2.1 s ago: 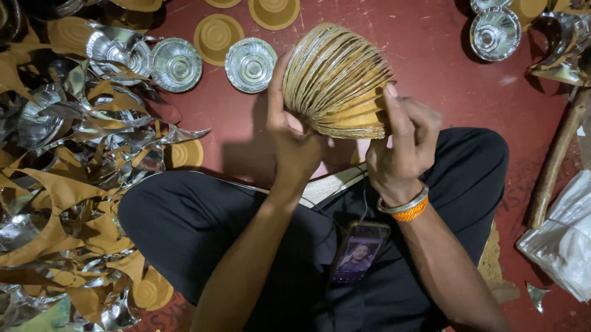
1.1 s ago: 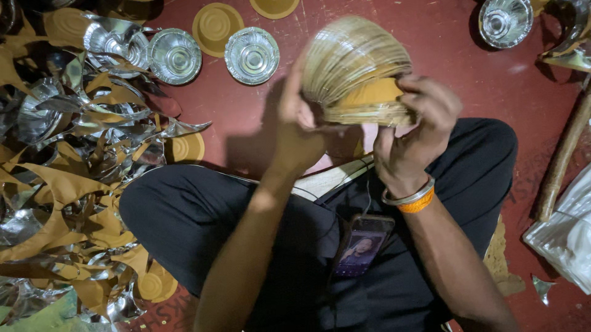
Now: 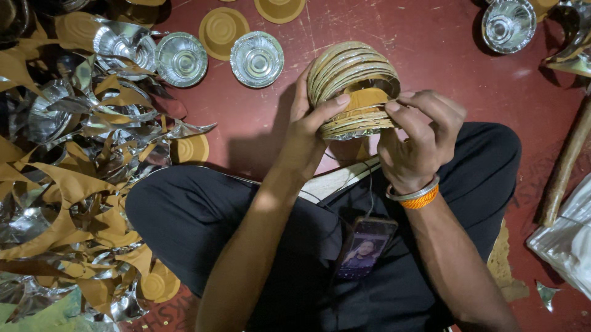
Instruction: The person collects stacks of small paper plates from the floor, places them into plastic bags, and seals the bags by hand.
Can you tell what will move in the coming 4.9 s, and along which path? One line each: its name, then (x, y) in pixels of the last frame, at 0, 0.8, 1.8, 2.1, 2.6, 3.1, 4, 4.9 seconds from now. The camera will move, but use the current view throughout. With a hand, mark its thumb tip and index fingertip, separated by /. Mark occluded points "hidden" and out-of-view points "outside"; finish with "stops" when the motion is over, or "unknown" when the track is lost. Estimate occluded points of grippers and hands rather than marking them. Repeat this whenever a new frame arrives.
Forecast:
tall stack of foil paper plates: (353, 81) (282, 69) (525, 75) stops
small stack of foil paper plates: hidden (346, 128) (378, 141) (378, 141) (378, 141) (362, 122) (336, 93) (351, 108)
clear plastic bag: hidden hidden hidden hidden (368, 141) (358, 129) (351, 91) (356, 103)
left hand: (342, 99)/(328, 57) (270, 75)/(253, 64) (377, 106)/(370, 87) (385, 109)/(381, 94) (369, 114)/(377, 108) (348, 91)/(342, 105) (307, 77)/(321, 72) (352, 84)/(348, 82)
right hand: (386, 104)/(394, 107) (352, 115)/(355, 89) outside outside (395, 123)/(400, 110) (373, 101)/(366, 101) (379, 97)/(390, 53) (369, 109)/(369, 103)

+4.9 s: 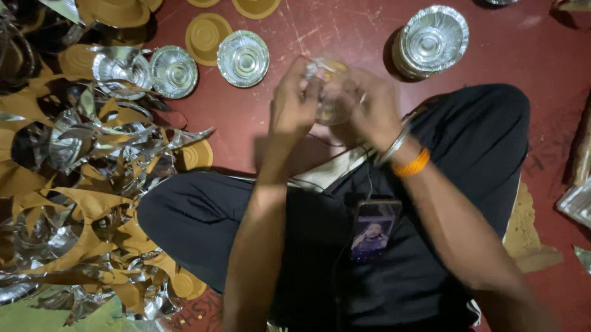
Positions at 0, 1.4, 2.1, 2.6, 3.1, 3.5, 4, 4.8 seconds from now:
tall stack of foil paper plates: (431, 41) (431, 41) (431, 41) (431, 41) (431, 41) (373, 73) (309, 19) (288, 28)
small stack of foil paper plates: (330, 92) (348, 106) (340, 79) hidden hidden hidden hidden hidden
clear plastic bag: (330, 87) (348, 95) (341, 73) hidden hidden hidden hidden hidden
left hand: (319, 69)/(317, 67) (339, 79)/(343, 91) (317, 58)/(310, 74) (303, 49)/(311, 61) (308, 55)/(311, 66) (339, 70)/(314, 57) (349, 80)/(309, 18) (327, 62)/(281, 17)
right hand: (346, 90)/(345, 84) (351, 66)/(349, 60) (373, 56)/(372, 53) (587, 134)/outside (538, 48)/(582, 8) (381, 58)/(397, 0) (383, 36)/(381, 27) (366, 59)/(367, 63)

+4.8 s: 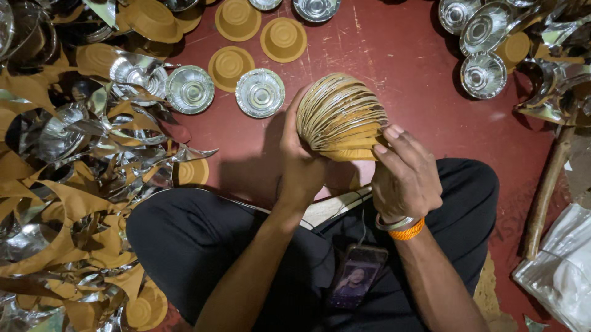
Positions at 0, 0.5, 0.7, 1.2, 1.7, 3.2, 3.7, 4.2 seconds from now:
tall stack of foil paper plates: (342, 117) (344, 119) (344, 117) (343, 118) (343, 118) (405, 109) (440, 108) (440, 108)
left hand: (343, 132)/(312, 86) (339, 133)/(308, 84) (340, 132)/(309, 87) (340, 135)/(310, 90) (341, 135)/(312, 92) (357, 154)/(339, 115) (355, 141)/(348, 122) (366, 152)/(365, 141)
right hand: (380, 141)/(382, 146) (375, 142)/(384, 144) (381, 147)/(386, 136) (375, 141)/(385, 139) (373, 145)/(383, 136) (412, 116)/(427, 94) (589, 261)/outside outside

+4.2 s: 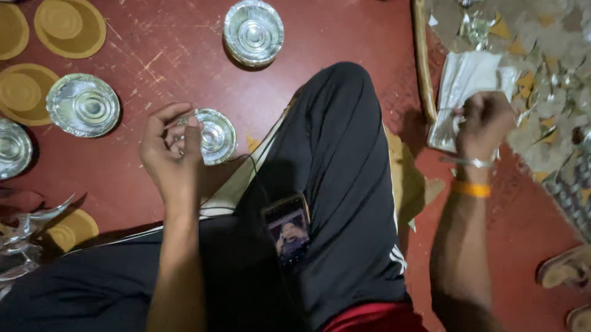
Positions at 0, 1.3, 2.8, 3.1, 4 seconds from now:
small stack of foil paper plates: (209, 136) (209, 136) (209, 136) (153, 110) (184, 127)
clear plastic bag: hidden (262, 88) (173, 115) (168, 103) (180, 116)
left hand: (190, 120)/(181, 108) (201, 117)/(215, 106) (132, 108)/(142, 104) (100, 103)/(108, 86) (162, 102)/(161, 104)
right hand: (474, 100)/(467, 102) (261, 122)/(253, 104) (209, 117)/(179, 69) (200, 100)/(180, 65) (188, 98)/(180, 94)

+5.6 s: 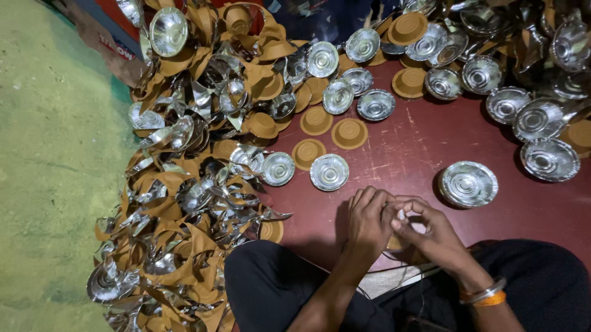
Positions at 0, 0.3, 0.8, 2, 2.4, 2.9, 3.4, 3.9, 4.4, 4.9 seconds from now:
tall stack of foil paper plates: (466, 184) (466, 184) (466, 184) (330, 185) (295, 180) (301, 165) (437, 181) (440, 208) (394, 214) (399, 202)
small stack of foil paper plates: (398, 240) (409, 216) hidden hidden hidden hidden hidden hidden hidden hidden
clear plastic bag: (400, 226) (410, 208) hidden hidden hidden hidden hidden hidden hidden hidden
brown paper plate: (308, 153) (308, 153) (308, 153) (308, 153) (308, 153) (332, 172) (358, 191) (385, 212) hidden hidden
left hand: (397, 205)/(393, 205) (403, 211)/(400, 214) (396, 204)/(393, 212) (351, 198)/(348, 200) (316, 188)/(316, 194) (307, 189)/(310, 196) (360, 191)/(356, 189) (396, 208)/(382, 190) (396, 212)/(383, 194) (381, 213)/(362, 177)
right hand: (395, 220)/(392, 210) (423, 199)/(421, 195) outside (326, 179)/(330, 168) (283, 172)/(283, 156) (292, 160)/(297, 153) (425, 178)/(426, 173) (454, 204)/(455, 190) (413, 199)/(425, 184) (411, 195)/(402, 193)

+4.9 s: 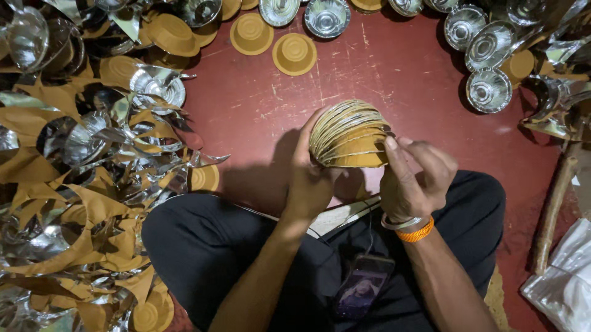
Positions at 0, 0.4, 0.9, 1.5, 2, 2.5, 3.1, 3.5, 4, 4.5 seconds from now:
tall stack of foil paper plates: (351, 135) (345, 135) (344, 142) (345, 143) (344, 141) (346, 143) (320, 134) (296, 135) (337, 131) (337, 131)
small stack of foil paper plates: hidden hidden hidden hidden hidden hidden (359, 173) (403, 183) stops
left hand: (346, 158)/(328, 110) (328, 155)/(318, 106) (333, 152)/(314, 111) (335, 156)/(317, 113) (334, 159)/(317, 114) (336, 153)/(322, 114) (311, 147)/(298, 144) (299, 142)/(278, 133) (398, 190)/(395, 175) (373, 169)/(369, 160)
right hand: (393, 141)/(389, 141) (389, 150)/(384, 145) (384, 164)/(382, 150) (382, 165)/(378, 143) (368, 154)/(378, 141) (371, 154)/(381, 151) (372, 162)/(379, 149) (538, 249)/(547, 237) outside outside

